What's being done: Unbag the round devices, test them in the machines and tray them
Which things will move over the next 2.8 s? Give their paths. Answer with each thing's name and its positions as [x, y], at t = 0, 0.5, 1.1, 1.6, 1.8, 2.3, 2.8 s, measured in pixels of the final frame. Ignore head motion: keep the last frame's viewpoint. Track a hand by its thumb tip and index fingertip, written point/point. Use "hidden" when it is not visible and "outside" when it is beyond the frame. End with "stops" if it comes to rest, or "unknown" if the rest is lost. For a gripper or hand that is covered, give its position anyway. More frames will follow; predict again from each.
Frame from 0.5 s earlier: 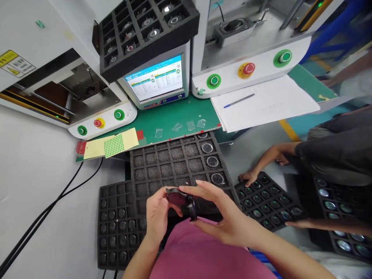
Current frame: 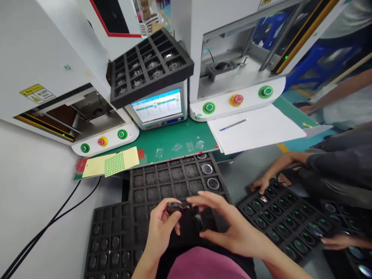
round black smartwatch body: [199, 220] [179, 132] stops
round black smartwatch body: [176, 208] [163, 137] stops
round black smartwatch body: [98, 112] [98, 112] [98, 112] [119, 124] [127, 128] [150, 141] [150, 144]
round black smartwatch body: [221, 66] [221, 66] [221, 66] [225, 65] [227, 60] [200, 126] [201, 129]
left hand: [181, 209]/[180, 205] [163, 131]/[160, 132] [93, 111]/[94, 115] unknown
right hand: [203, 228]/[198, 194] [175, 132]/[175, 127] [224, 69]/[225, 72] [219, 56]/[218, 62] [219, 54]/[221, 59] [202, 131]/[200, 127] [177, 134]/[178, 129]

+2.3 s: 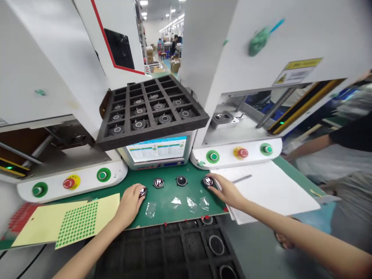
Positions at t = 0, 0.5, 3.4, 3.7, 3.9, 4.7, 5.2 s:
round black smartwatch body: [181, 181] [182, 183] hidden [220, 117] stops
round black smartwatch body: [158, 183] [161, 184] hidden [72, 142] [72, 142] [72, 142] hidden
round black smartwatch body: [142, 192] [142, 197] [142, 197] [142, 197] [142, 197] [141, 255] hidden
round black smartwatch body: [208, 181] [210, 189] stops
left hand: [142, 199]/[146, 193] [161, 186]/[164, 181] unknown
right hand: [211, 189]/[207, 182] [178, 186]/[179, 179] unknown

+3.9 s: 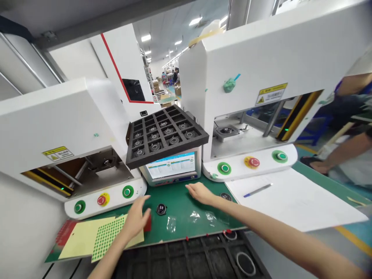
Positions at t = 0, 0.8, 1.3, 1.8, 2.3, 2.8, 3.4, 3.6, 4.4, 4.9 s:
round black smartwatch body: [162, 209] [168, 252] hidden hidden hidden hidden outside outside outside outside
clear plastic film: [171, 224] [171, 224] [171, 224] [171, 224] [171, 224] [171, 224] [171, 224] [172, 229] outside outside
left hand: [144, 210]/[149, 199] [161, 247]/[172, 239] unknown
right hand: [187, 188]/[189, 185] [179, 225]/[181, 231] unknown

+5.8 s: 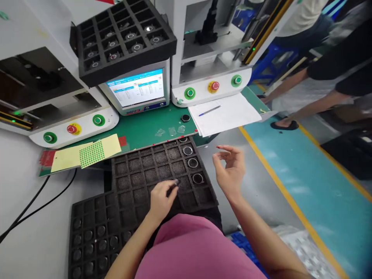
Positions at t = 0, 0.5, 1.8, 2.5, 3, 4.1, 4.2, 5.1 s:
round black smartwatch body: [173, 185] [204, 192] [204, 196] stops
round black smartwatch body: [185, 118] [185, 118] [185, 140] [175, 175] [176, 182] [174, 182] [174, 181] [128, 163]
left hand: [175, 186]/[176, 185] [208, 199]/[205, 197] [187, 131]/[191, 135] [176, 176]/[181, 170] [177, 184]/[185, 177] [174, 184]/[182, 177] [173, 184]/[180, 176] [128, 161]/[124, 160]
right hand: [214, 155]/[222, 149] [236, 171]/[241, 166] [214, 142]/[221, 135] [191, 172]/[198, 167] [191, 180]/[197, 174] [191, 179]/[191, 177] [191, 178]/[189, 179] [176, 131]/[175, 125]

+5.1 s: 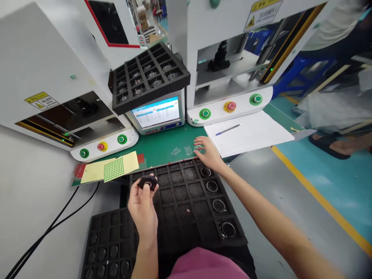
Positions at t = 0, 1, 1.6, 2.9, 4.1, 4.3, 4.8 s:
round black smartwatch body: [148, 183] [175, 190] [179, 195] [213, 239] stops
round black smartwatch body: hidden hidden hidden hidden hidden [69, 264] [79, 252]
clear plastic film: [188, 150] [185, 197] [181, 196] hidden hidden hidden hidden
left hand: [148, 182]/[144, 180] [178, 191]/[179, 190] [180, 197]/[183, 194] [202, 221]/[205, 217] [187, 240]/[192, 238] [119, 224]/[120, 221] [87, 234]/[86, 235]
right hand: [193, 152]/[193, 147] [191, 193]/[198, 168] [189, 198]/[199, 175] [215, 219]/[220, 200] [188, 229]/[198, 210] unknown

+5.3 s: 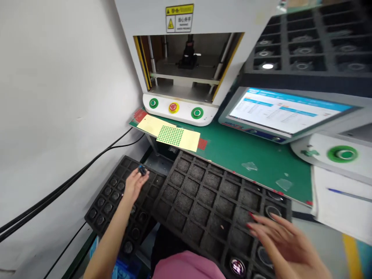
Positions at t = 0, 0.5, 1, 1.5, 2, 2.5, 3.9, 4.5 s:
round black smartwatch body: [142, 170] [296, 257] [295, 238] [334, 265] hidden hidden outside hidden
clear plastic film with blue tab: [141, 169] [256, 233] [244, 156] [274, 170] stops
left hand: [142, 167]/[143, 168] [247, 235]/[242, 214] [240, 215]/[240, 193] [263, 227]/[265, 223] outside/[314, 255] outside/[305, 243] unknown

